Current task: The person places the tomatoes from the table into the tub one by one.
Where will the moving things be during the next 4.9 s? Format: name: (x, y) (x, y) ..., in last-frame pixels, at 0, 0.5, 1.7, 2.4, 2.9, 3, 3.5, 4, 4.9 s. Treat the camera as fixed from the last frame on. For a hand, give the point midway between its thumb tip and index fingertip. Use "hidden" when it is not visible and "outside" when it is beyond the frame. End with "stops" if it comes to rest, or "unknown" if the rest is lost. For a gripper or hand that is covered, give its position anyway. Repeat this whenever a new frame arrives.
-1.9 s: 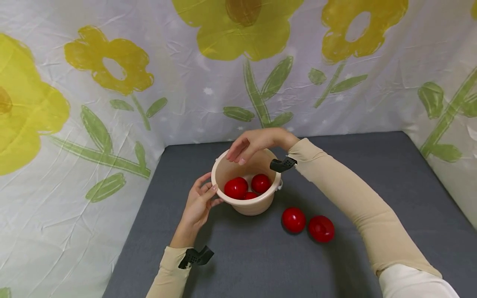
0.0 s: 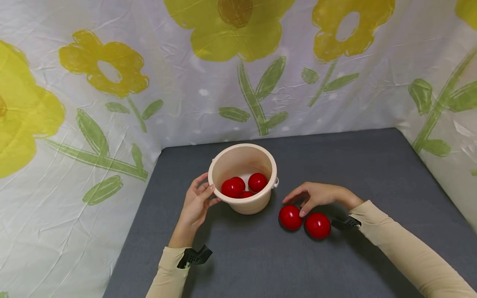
red tomato: (291, 218) (291, 217) (302, 188) (282, 157) (256, 152) (251, 154) (240, 164) (241, 174) (256, 186)
right hand: (287, 207) (285, 212) (297, 184) (277, 152) (249, 147) (245, 149) (232, 160) (232, 170) (232, 171)

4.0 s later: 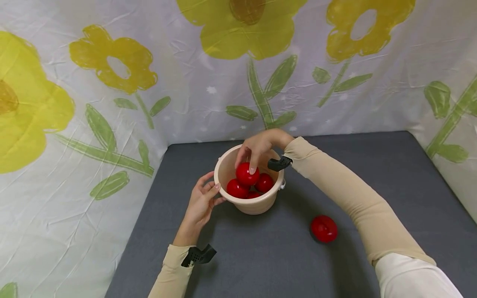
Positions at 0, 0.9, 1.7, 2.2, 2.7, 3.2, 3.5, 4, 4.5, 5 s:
red tomato: (247, 174) (263, 187) stops
red tomato: (324, 229) (324, 229) (324, 229) (324, 229) (323, 229) (320, 206) (315, 182) (287, 157) (259, 152) (245, 159)
right hand: (239, 170) (239, 170) (255, 153) (310, 191) (317, 227) (314, 203) (309, 180) (282, 154) (253, 148) (239, 155)

